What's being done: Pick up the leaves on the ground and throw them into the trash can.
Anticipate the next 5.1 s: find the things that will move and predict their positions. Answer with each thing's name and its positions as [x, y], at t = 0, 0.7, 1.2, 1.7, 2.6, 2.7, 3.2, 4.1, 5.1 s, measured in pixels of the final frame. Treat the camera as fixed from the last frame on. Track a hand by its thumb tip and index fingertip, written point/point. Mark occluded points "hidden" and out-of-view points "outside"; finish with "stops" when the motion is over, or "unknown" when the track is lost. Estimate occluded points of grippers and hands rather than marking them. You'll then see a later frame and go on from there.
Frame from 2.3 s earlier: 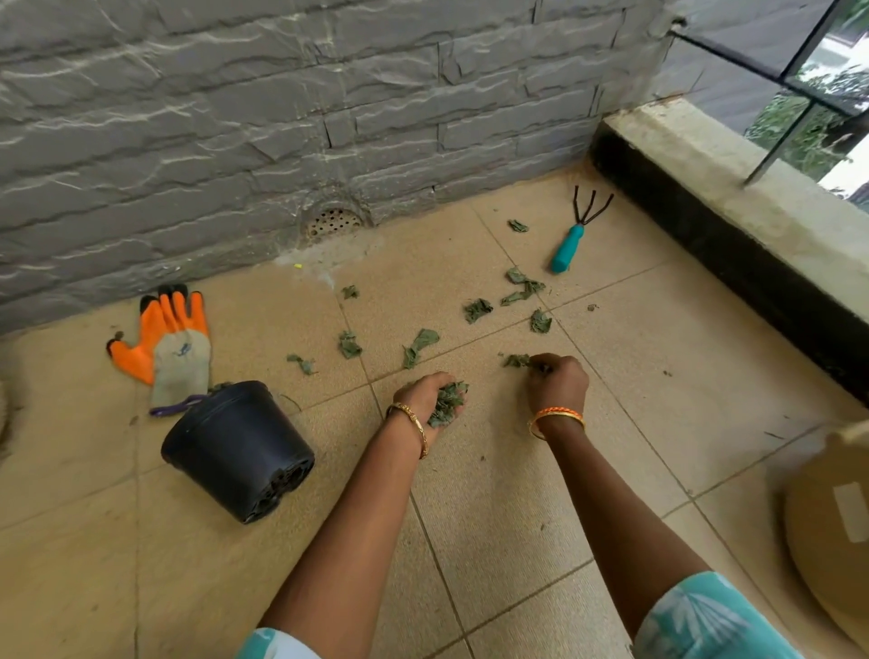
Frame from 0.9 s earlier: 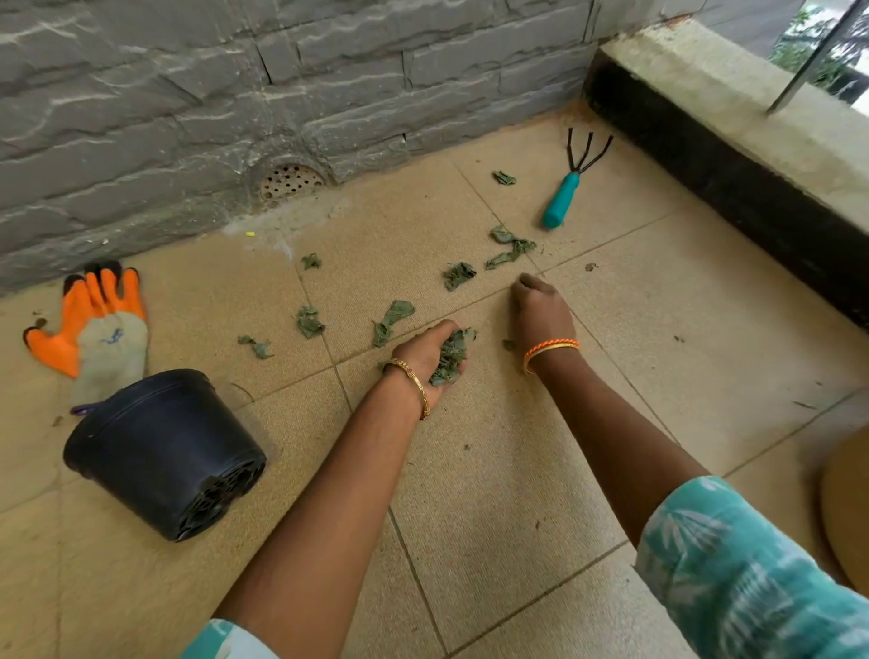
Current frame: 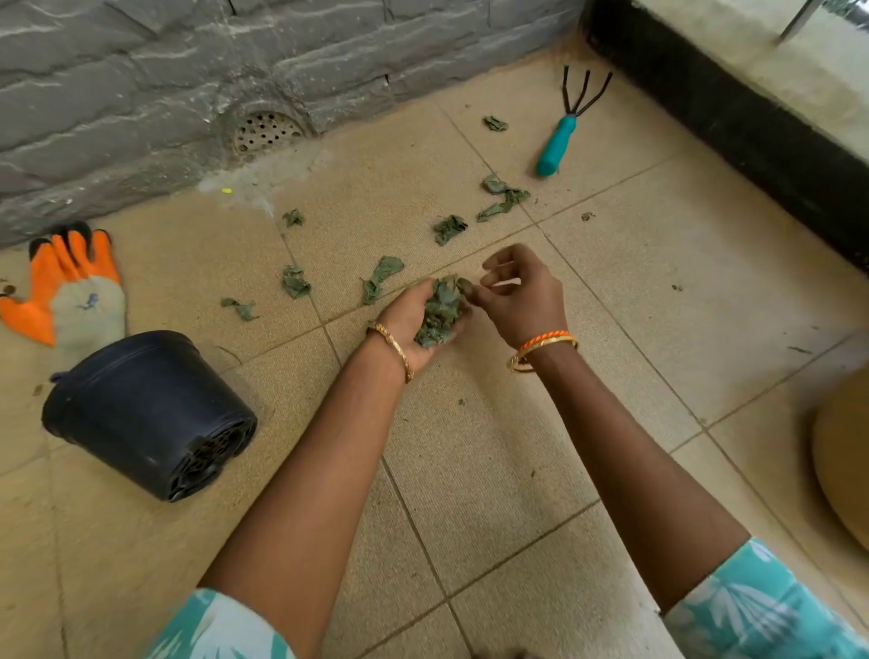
bunch of dried green leaves: [440, 311] [442, 264] [461, 276] [452, 276] [437, 303] [432, 302] [368, 318] [330, 394] [338, 405]
cluster of crumpled green leaves: [502, 198] [493, 211] [487, 220] hidden hidden hidden hidden hidden hidden
left hand: [441, 283]/[462, 290] [456, 236]/[454, 245] [476, 230]/[484, 247] [469, 254]/[458, 251] [456, 277]/[458, 266] [451, 277]/[454, 265] [389, 286]/[377, 289] [341, 363]/[331, 353] [348, 379]/[340, 362]
right hand: [477, 284]/[484, 266] [487, 205]/[480, 190] [489, 225]/[492, 201] [547, 222]/[579, 208] [479, 264]/[482, 241] [459, 270]/[463, 242] [449, 242]/[440, 233] [392, 340]/[374, 311] [362, 365]/[345, 325]

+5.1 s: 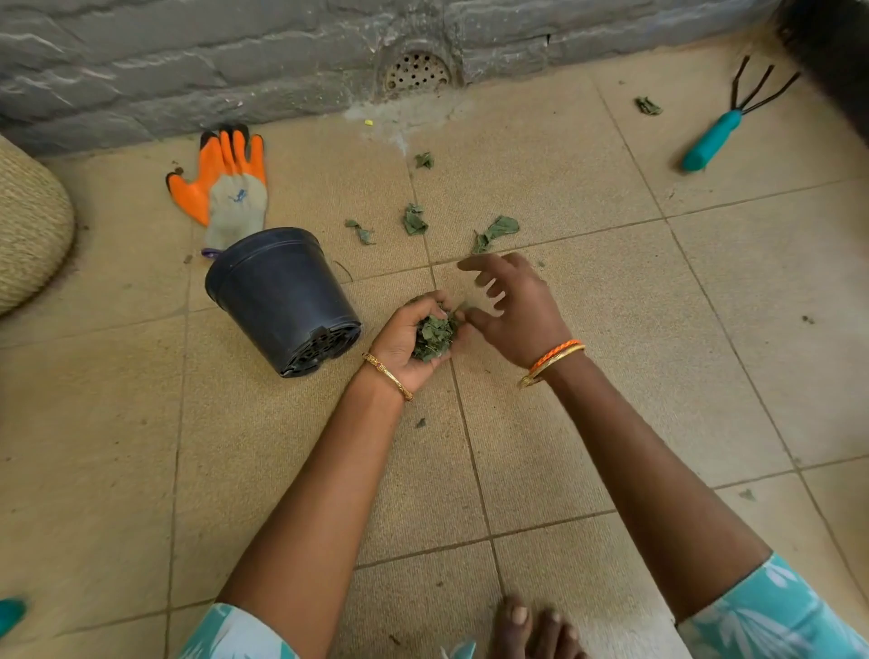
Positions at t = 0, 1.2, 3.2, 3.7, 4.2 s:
bunch of dried green leaves: [434, 337] [421, 198] hidden hidden [290, 215]
left hand: [448, 317]/[448, 298] [442, 162]/[443, 170] unknown
right hand: [466, 307]/[460, 266] [457, 178]/[457, 147] [422, 236]/[406, 229] [290, 156]/[309, 118] [378, 246]/[348, 232]

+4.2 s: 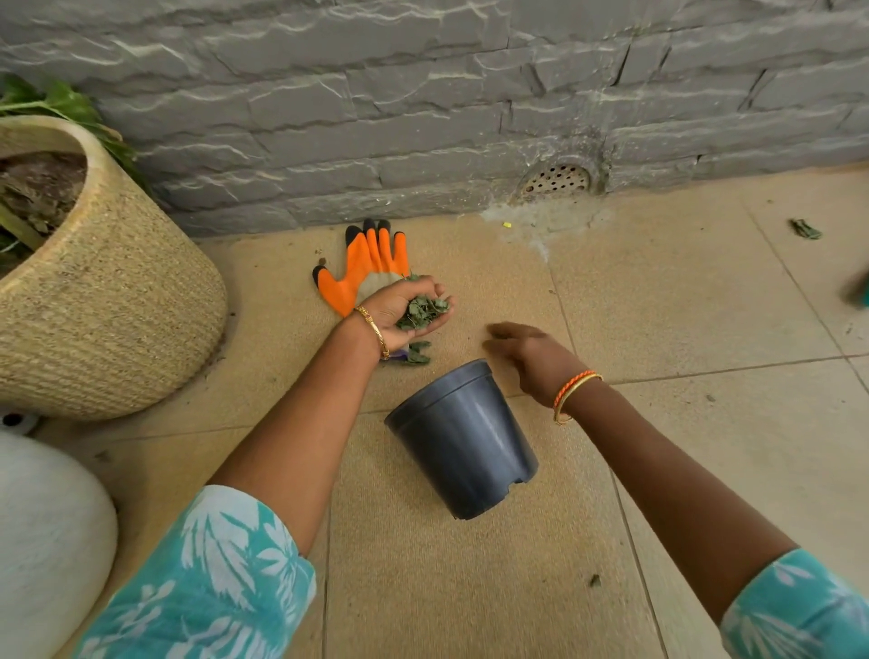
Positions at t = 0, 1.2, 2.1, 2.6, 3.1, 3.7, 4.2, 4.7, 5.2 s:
bunch of dried green leaves: [424, 311] [292, 354] [303, 362] [332, 352] [349, 349] [512, 283] [652, 246] [679, 266] [718, 275]
orange and grey gardening glove: [371, 272] [366, 289] [315, 293] stops
curled green leaf: [805, 228] [805, 228] [805, 228] [805, 228] [805, 228] [805, 228] [805, 228] [801, 226] [828, 260]
left hand: [427, 277]/[410, 265] [306, 324]/[302, 329] [320, 326]/[326, 329] [344, 324]/[338, 330] [367, 318]/[357, 322] [557, 251]/[552, 258] [685, 239]/[679, 235] [719, 255]/[695, 249] [767, 259]/[734, 262]
right hand: [521, 356]/[487, 336] [322, 265]/[365, 248] [350, 337]/[344, 320] [384, 359]/[391, 334] [411, 330]/[408, 316] [549, 257]/[565, 237] [800, 263]/[800, 240] [818, 240]/[815, 225] [858, 257]/[851, 252]

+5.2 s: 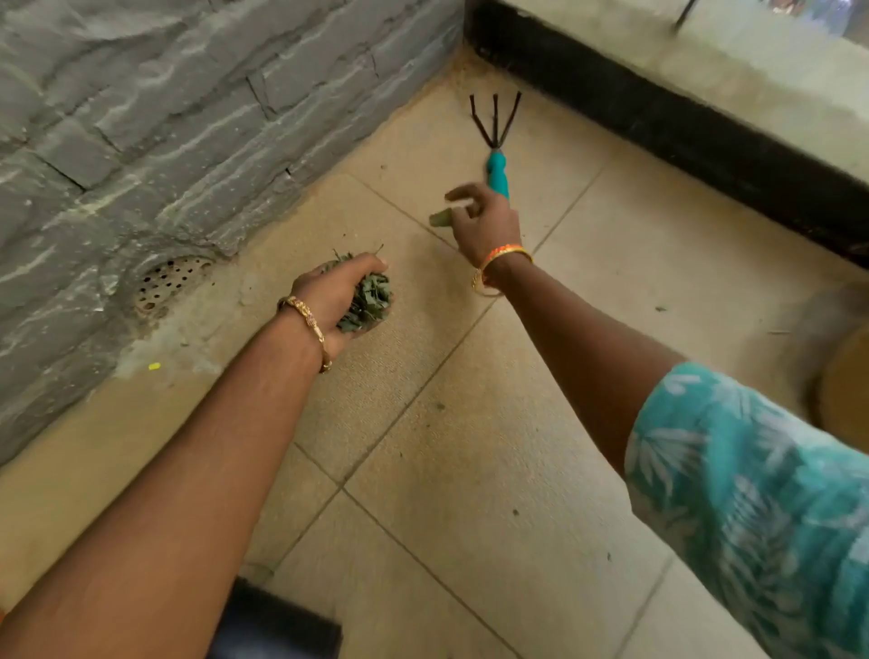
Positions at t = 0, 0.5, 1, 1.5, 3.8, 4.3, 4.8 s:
bunch of dried green leaves: [367, 300] [517, 363] hidden hidden hidden hidden hidden
left hand: [388, 266]/[373, 275] [532, 274]/[503, 297] unknown

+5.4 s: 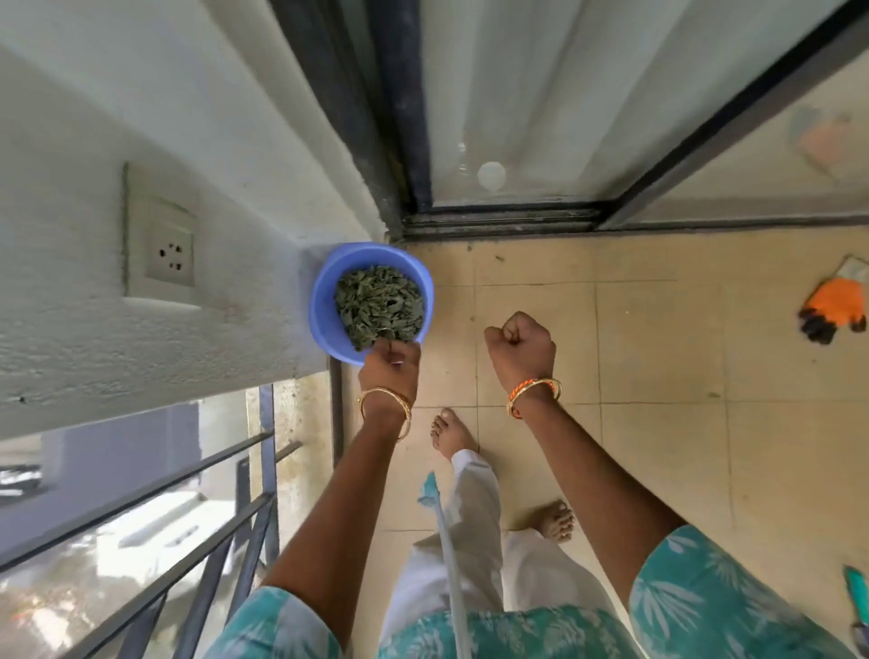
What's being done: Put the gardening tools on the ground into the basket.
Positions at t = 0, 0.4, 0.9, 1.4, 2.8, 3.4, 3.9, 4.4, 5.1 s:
left hand: [410, 349]/[412, 356] [594, 416]/[593, 414] [856, 635]/[844, 616] outside outside outside outside outside outside
right hand: [492, 335]/[507, 346] [699, 473]/[697, 456] outside outside outside outside outside outside outside

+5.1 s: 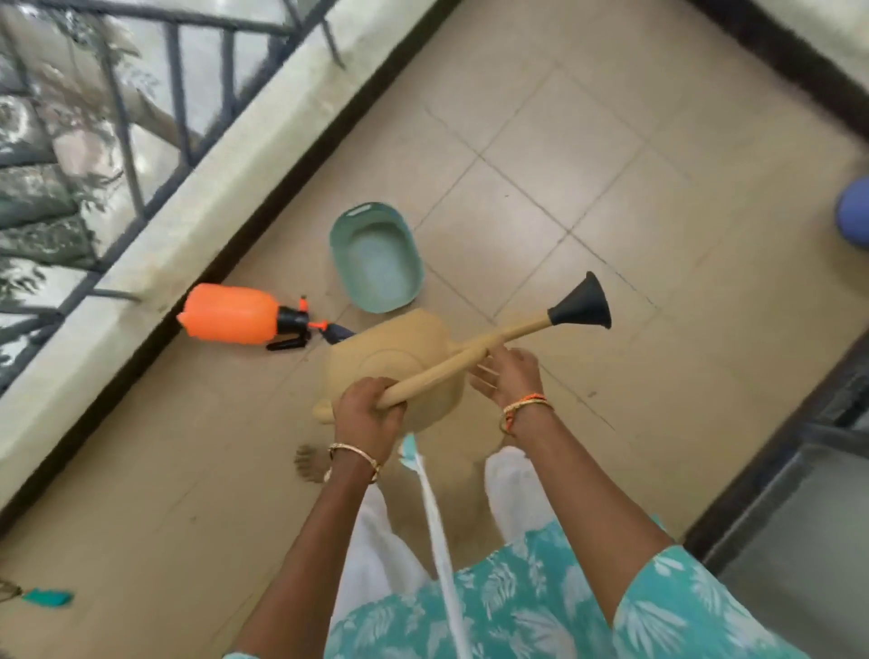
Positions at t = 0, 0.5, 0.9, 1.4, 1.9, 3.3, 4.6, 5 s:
beige watering can: [395, 371] [698, 212] [780, 82] outside outside outside outside hidden
left hand: [411, 397]/[408, 394] [666, 243]/[652, 238] [717, 130]/[730, 119] [835, 18]/outside [849, 36]/outside [844, 57]/outside [519, 282]/[480, 277] [424, 351]/[400, 352]
right hand: [496, 342]/[507, 339] [735, 248]/[729, 225] [811, 154]/[793, 140] outside outside outside [553, 190]/[550, 190] [420, 244]/[417, 248]

